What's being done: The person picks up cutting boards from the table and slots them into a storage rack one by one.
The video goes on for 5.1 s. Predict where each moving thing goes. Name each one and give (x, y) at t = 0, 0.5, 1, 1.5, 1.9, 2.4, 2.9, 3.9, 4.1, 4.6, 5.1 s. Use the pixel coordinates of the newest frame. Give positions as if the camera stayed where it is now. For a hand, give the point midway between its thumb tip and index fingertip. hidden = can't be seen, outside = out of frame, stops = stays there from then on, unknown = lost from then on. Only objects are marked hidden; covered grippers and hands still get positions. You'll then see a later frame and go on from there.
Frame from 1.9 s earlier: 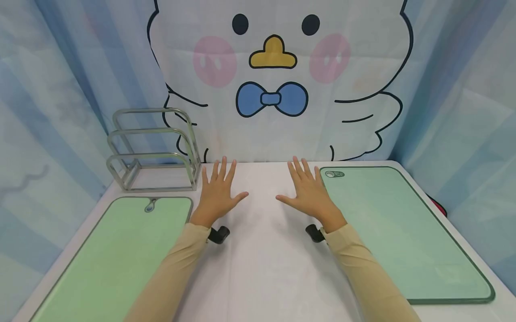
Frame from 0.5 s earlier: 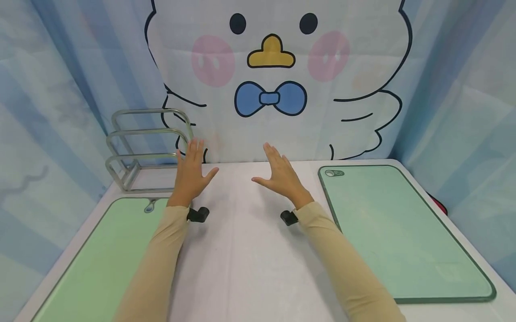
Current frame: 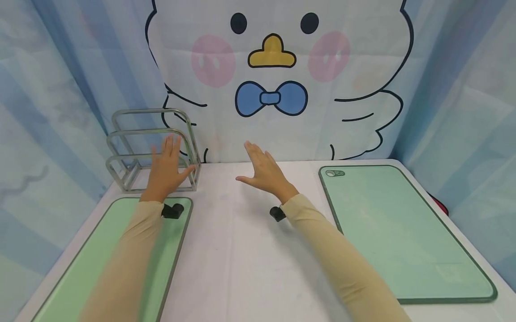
metal wire rack: (153, 150) (153, 150) (153, 150) (153, 150) (153, 150) (154, 150) (153, 150) (156, 150) (158, 149) (164, 150) (174, 151)
left hand: (190, 151) (169, 150) (150, 148) (131, 145) (119, 148) (118, 151) unknown
right hand: (243, 161) (225, 157) (210, 158) (200, 153) (197, 155) (192, 157) (188, 156) (192, 154) (194, 155) (201, 157) (211, 157)

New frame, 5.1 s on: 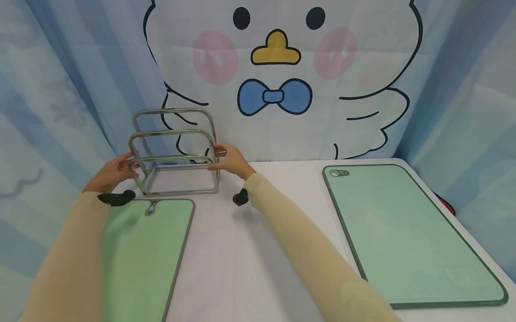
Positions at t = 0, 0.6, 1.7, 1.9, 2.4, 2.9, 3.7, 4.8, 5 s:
metal wire rack: (174, 152) (182, 153) (201, 153) (205, 153) (213, 155) (223, 155) (239, 154) (256, 156) (258, 156)
left hand: (141, 162) (149, 163) (168, 165) (171, 166) (180, 166) (189, 165) (208, 166) (223, 168) (225, 168)
right hand: (213, 157) (221, 158) (239, 160) (242, 161) (251, 161) (260, 161) (275, 160) (293, 163) (295, 163)

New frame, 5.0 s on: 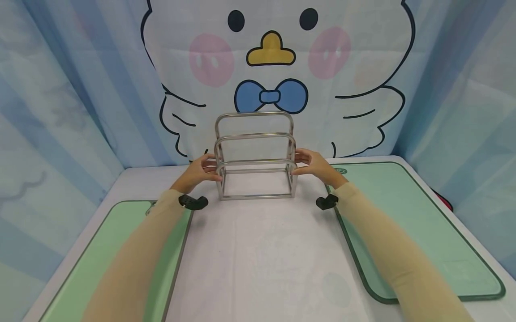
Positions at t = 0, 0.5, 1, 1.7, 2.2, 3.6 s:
left hand: (223, 168) (230, 168) (231, 168) (222, 155) (208, 140) (138, 192)
right hand: (292, 162) (298, 162) (301, 162) (304, 147) (295, 123) (200, 184)

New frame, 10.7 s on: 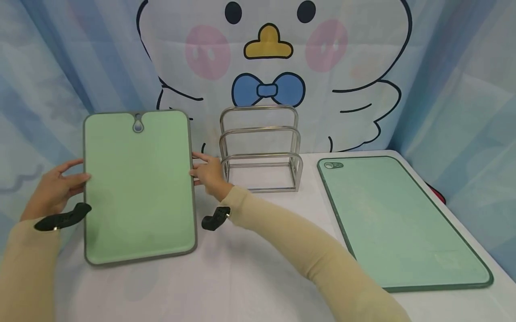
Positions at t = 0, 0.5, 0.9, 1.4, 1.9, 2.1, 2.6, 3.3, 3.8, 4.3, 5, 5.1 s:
light green cutting board with centered hanging hole: (139, 185) (134, 159) (131, 143) (133, 132) (139, 127) (142, 125) (151, 119) (162, 111) (169, 106) (186, 104) (209, 103) (214, 103)
right hand: (192, 162) (192, 144) (194, 132) (200, 126) (204, 121) (208, 119) (214, 114) (222, 109) (228, 105) (240, 102) (261, 101) (265, 101)

